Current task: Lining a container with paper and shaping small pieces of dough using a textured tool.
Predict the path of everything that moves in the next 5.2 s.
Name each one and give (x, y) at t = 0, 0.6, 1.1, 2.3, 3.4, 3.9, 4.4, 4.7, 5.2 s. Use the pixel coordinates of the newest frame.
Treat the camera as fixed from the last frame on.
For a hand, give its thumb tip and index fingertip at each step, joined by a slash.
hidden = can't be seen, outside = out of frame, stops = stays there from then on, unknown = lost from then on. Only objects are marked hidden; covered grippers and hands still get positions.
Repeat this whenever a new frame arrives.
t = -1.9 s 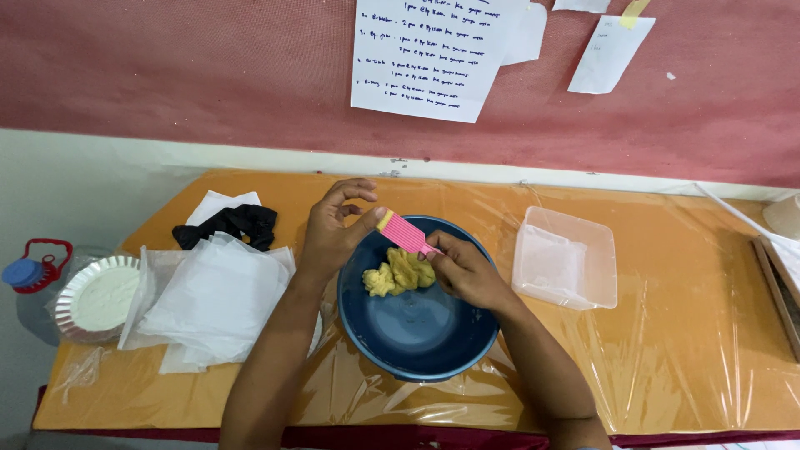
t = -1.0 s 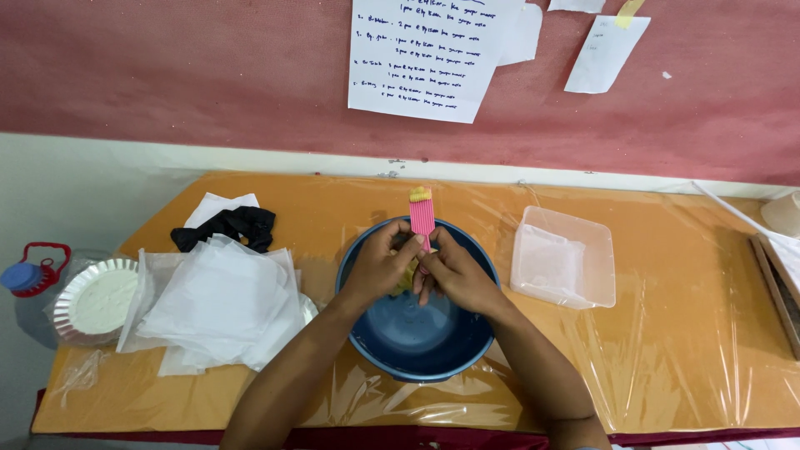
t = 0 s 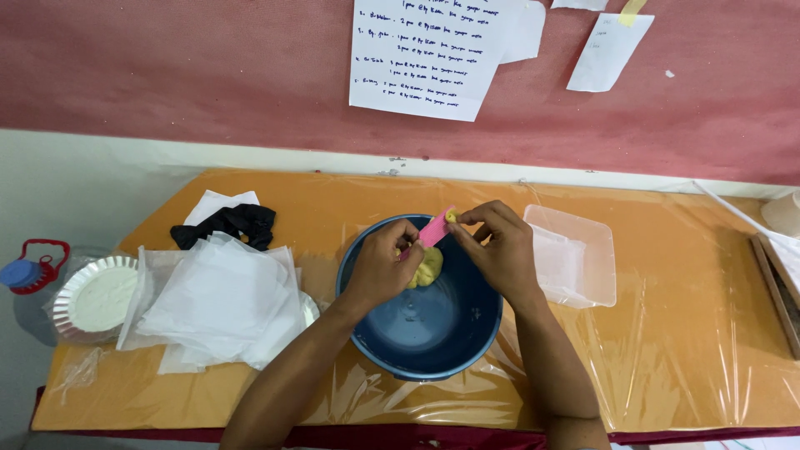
small rolled yellow dough piece: (450, 216) (452, 211) (459, 209) hidden (529, 238) stops
flattened yellow dough piece: hidden hidden hidden hidden hidden (437, 219) (440, 222) (440, 239) (435, 232)
left hand: (421, 244)/(418, 248) (422, 243)/(421, 246) (424, 244)/(422, 248) (419, 239)/(418, 244) (420, 239)/(419, 244) (415, 231)/(414, 228) (425, 242)/(416, 223) (431, 245)/(433, 245) (423, 236)/(433, 251)
right hand: (449, 224)/(457, 221) (453, 219)/(458, 212) (457, 216)/(462, 207) (533, 234)/(534, 230) (543, 214)/(541, 209) (497, 195)/(466, 191) (466, 220)/(462, 194) (457, 229)/(452, 204) (424, 240)/(432, 225)

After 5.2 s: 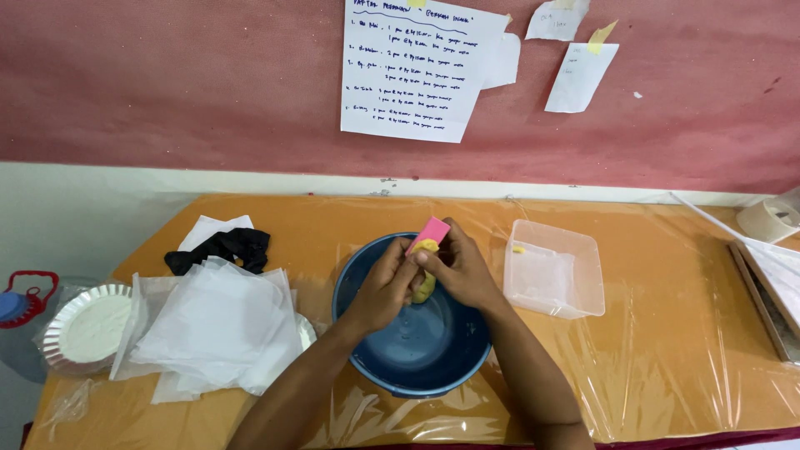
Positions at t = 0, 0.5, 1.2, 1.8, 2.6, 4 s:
pink ridged shaping paddle: (429, 239) (444, 246) stops
flattened yellow dough piece: (428, 247) (442, 253) stops
left hand: (416, 252)/(426, 266) (424, 263)/(436, 273) stops
right hand: (417, 256)/(425, 241) (421, 251)/(428, 270) (430, 244)/(435, 269) (438, 239)/(439, 261) (449, 231)/(436, 257) (443, 237)/(443, 272)

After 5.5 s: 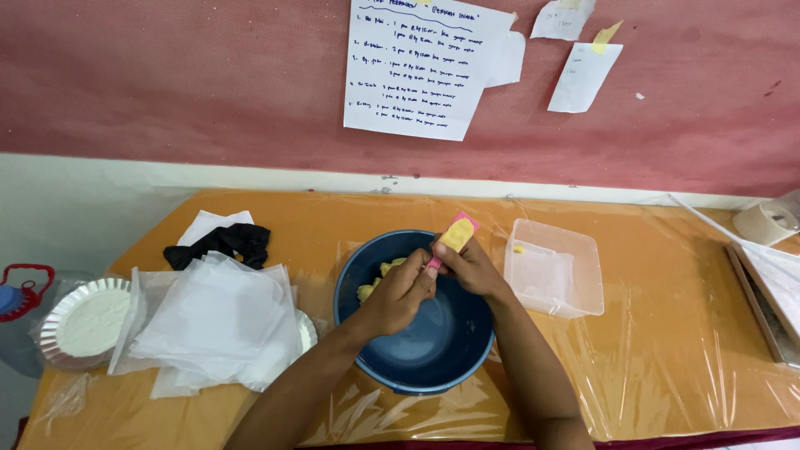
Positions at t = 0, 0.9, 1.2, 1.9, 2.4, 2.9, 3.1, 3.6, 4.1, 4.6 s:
left hand: (431, 264)/(439, 280) (433, 267)/(440, 281) (435, 269)/(442, 284) (434, 267)/(441, 283) (434, 269)/(440, 283) (432, 268)/(436, 284) (432, 267)/(437, 283) (431, 265)/(437, 280) (428, 266)/(430, 279) (419, 269)/(420, 281)
right hand: (435, 240)/(436, 265) (440, 241)/(443, 258) (448, 235)/(449, 256) (452, 233)/(447, 255) (453, 231)/(450, 252) (454, 231)/(453, 249) (464, 224)/(456, 241) (466, 225)/(456, 244) (469, 224)/(456, 249) (464, 226)/(465, 251)

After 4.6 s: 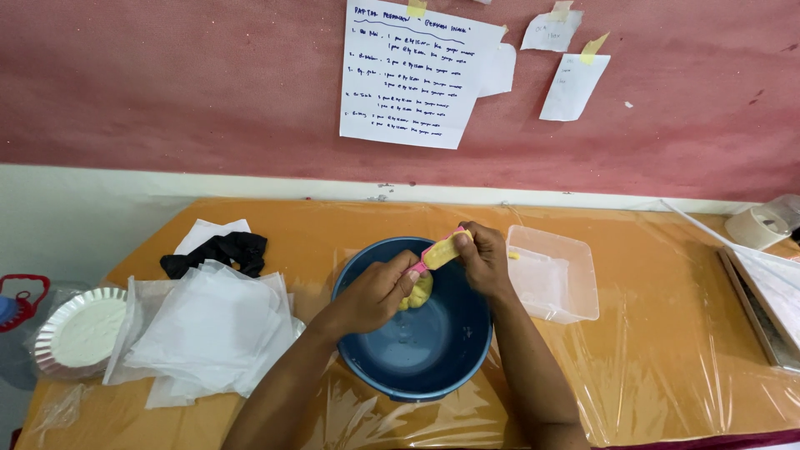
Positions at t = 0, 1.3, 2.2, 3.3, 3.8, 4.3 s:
pink ridged shaping paddle: (442, 251) (432, 256) (438, 268) (408, 212) (449, 251) (450, 256)
flattened yellow dough piece: (444, 252) (435, 257) (442, 266) (409, 208) (450, 251) (451, 256)
left hand: (415, 272)/(416, 285) (404, 269)/(405, 285) (404, 274)/(409, 298) (393, 242)/(411, 245) (426, 273)/(433, 287) (428, 274)/(432, 291)
right hand: (458, 230)/(460, 255) (453, 235)/(464, 256) (470, 240)/(463, 262) (445, 255)/(441, 234) (456, 233)/(441, 259) (460, 231)/(446, 252)

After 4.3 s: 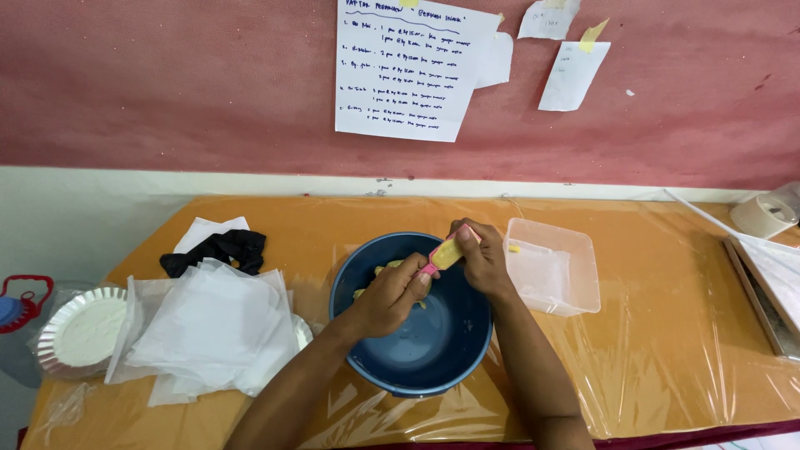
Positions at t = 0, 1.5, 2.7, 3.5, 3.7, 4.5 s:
right hand: (458, 226)/(445, 247) (436, 241)/(431, 269) (444, 235)/(440, 254) (446, 224)/(441, 256) (446, 230)/(446, 252) (470, 228)/(449, 241)

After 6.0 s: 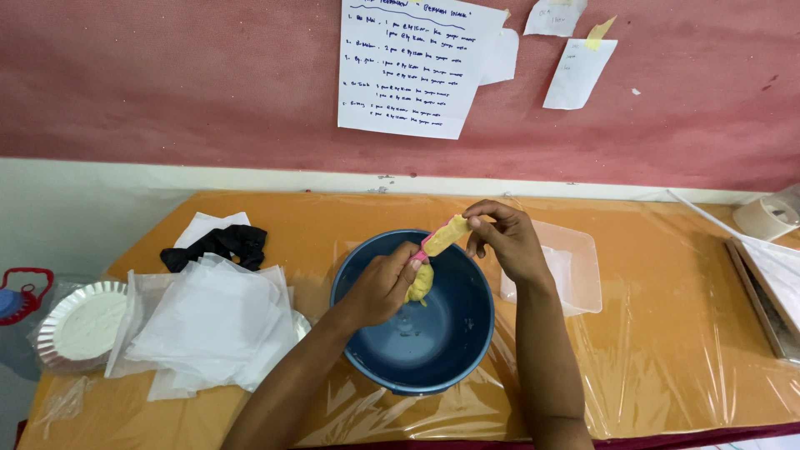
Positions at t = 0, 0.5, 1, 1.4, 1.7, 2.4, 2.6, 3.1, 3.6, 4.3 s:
pink ridged shaping paddle: (442, 238) (442, 237) (399, 204) (416, 214) (431, 229) (436, 235) (439, 234) (437, 234) (437, 233) (438, 241)
flattened yellow dough piece: (445, 235) (444, 234) (401, 200) (419, 210) (433, 225) (441, 231) (444, 231) (443, 229) (442, 230) (449, 230)
left hand: (417, 261)/(424, 272) (417, 260)/(423, 268) (385, 235)/(404, 238) (400, 244)/(415, 247) (406, 268)/(420, 267) (409, 271)/(424, 270) stops
right hand: (471, 220)/(466, 216) (473, 214)/(467, 219) (444, 250)/(445, 248) (448, 242)/(449, 226) (413, 251)/(444, 196) (409, 254)/(449, 183) (414, 248)/(458, 176) (426, 251)/(460, 178) (414, 252)/(462, 178) (436, 238)/(482, 171)

